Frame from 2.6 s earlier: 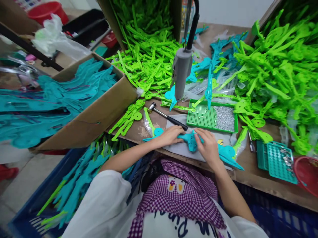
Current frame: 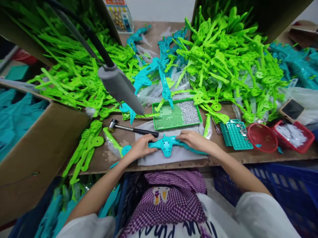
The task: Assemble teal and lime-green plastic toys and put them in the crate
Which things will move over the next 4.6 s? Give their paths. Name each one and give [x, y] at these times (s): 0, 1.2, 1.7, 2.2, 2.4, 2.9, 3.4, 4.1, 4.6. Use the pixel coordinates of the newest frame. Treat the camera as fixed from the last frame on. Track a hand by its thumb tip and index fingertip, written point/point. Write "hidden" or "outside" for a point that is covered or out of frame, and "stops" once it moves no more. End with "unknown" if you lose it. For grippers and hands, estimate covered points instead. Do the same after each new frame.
grey electric screwdriver: [121, 88] [121, 88] [121, 88] [117, 99] [155, 92] [175, 95] [179, 94] [178, 90] [177, 90]
right hand: [180, 140]/[174, 141] [182, 143]/[180, 141] [182, 144]/[181, 141] [108, 116]/[112, 109] [141, 107]/[143, 101] [166, 99]/[165, 101] [170, 97]/[168, 97] [170, 94]/[168, 97] [169, 94]/[167, 98]

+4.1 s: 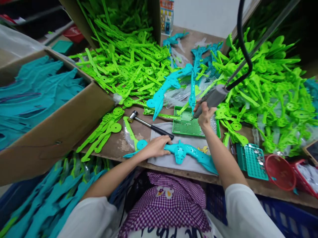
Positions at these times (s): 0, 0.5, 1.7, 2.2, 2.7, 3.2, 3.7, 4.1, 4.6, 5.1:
grey electric screwdriver: [213, 99] [210, 98] [194, 139] [212, 101] [210, 103] [209, 104] [233, 127] [212, 156] [220, 150] [203, 104]
right hand: [203, 101]/[197, 103] [202, 101]/[196, 103] [178, 146]/[177, 142] [201, 104]/[194, 106] [200, 106]/[194, 107] [199, 107]/[193, 108] [219, 133]/[203, 127] [201, 166]/[190, 153] [209, 157]/[194, 146] [193, 107]/[189, 108]

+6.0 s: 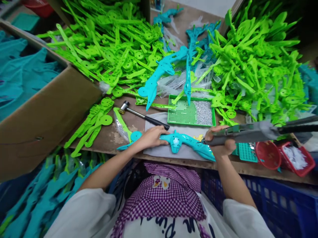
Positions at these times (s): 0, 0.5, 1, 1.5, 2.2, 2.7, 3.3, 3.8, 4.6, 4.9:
grey electric screwdriver: [243, 134] [226, 124] [230, 124] [239, 127] [233, 129] [220, 127] [214, 130] [206, 80] [213, 80] [242, 125]
left hand: [168, 144]/[170, 134] [168, 144]/[170, 134] [169, 145]/[172, 133] [190, 144]/[189, 143] [175, 145]/[177, 132] [165, 143]/[167, 135] stops
right hand: [232, 141]/[214, 131] [213, 132]/[201, 127] [215, 133]/[202, 127] [221, 137]/[203, 128] [217, 137]/[203, 129] [206, 134]/[195, 128] [197, 138]/[192, 133] [194, 83]/[190, 88] [203, 83]/[195, 86] [225, 130]/[209, 122]

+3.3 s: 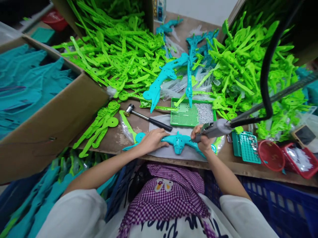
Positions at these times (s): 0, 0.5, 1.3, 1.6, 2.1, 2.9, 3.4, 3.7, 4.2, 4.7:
grey electric screwdriver: [216, 130] [207, 83] [214, 83] [242, 124] [224, 125] [220, 120] [220, 121] [220, 122] [219, 122] [222, 123]
right hand: [200, 137]/[195, 133] [196, 85]/[192, 90] [205, 85]/[197, 88] [227, 128]/[211, 122] [210, 132]/[200, 127] [207, 127]/[199, 124] [206, 128]/[198, 125] stops

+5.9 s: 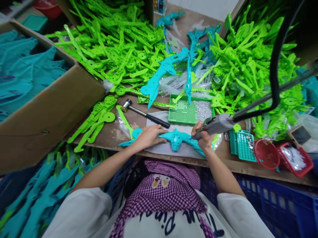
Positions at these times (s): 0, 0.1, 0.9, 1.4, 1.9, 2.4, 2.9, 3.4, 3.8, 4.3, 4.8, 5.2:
teal toy bow with lime-green blades: [176, 139] [176, 139] [176, 138] [176, 138] [176, 139] [176, 138] [176, 140] [176, 140] [173, 145] [174, 142] [181, 160] [196, 173]
grey electric screwdriver: [217, 126] [219, 128] [206, 81] [207, 82] [208, 81] [258, 135] [230, 134] [238, 133] [214, 108] [152, 57] stops
left hand: [166, 141]/[168, 131] [166, 141]/[168, 131] [166, 141]/[168, 132] [166, 140]/[168, 132] [166, 141]/[169, 132] [166, 140]/[168, 131] [166, 141]/[168, 131] [167, 142]/[170, 131] [125, 129]/[119, 120] [131, 133]/[128, 134] [130, 149]/[137, 150] [154, 188]/[162, 152]
right hand: [201, 131]/[197, 129] [203, 134]/[197, 130] [196, 82]/[191, 86] [197, 84]/[191, 88] [199, 83]/[192, 86] [242, 141]/[223, 132] [215, 139]/[207, 134] [219, 136]/[212, 129] [196, 118]/[206, 112] [139, 148]/[139, 133] [154, 160]/[151, 150] [170, 171]/[176, 156]

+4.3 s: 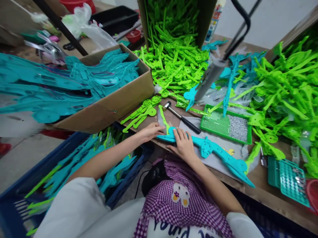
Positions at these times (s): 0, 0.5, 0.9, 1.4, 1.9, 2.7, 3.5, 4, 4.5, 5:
teal toy bow with lime-green blades: [206, 147] [224, 159] [247, 170] [265, 176] [250, 169] [216, 152] [215, 151] [214, 149] [222, 144] [218, 147]
small metal hand tool: [263, 157] hidden hidden hidden hidden hidden hidden hidden [265, 163] [218, 193]
left hand: [167, 128]/[164, 128] [179, 135]/[181, 139] [208, 168]/[218, 140] [227, 175]/[231, 146] [197, 159]/[202, 137] [162, 133]/[169, 135] [176, 135]/[177, 136] [173, 132]/[175, 132] [174, 124]/[176, 126] [176, 125]/[174, 128]
right hand: [170, 143]/[173, 130] [190, 154]/[195, 142] [217, 163]/[229, 149] [222, 168]/[240, 150] [199, 161]/[207, 143] [179, 149]/[178, 139] [207, 127]/[206, 126] [288, 172]/[287, 172] [259, 161]/[263, 164] [229, 196]/[226, 193]

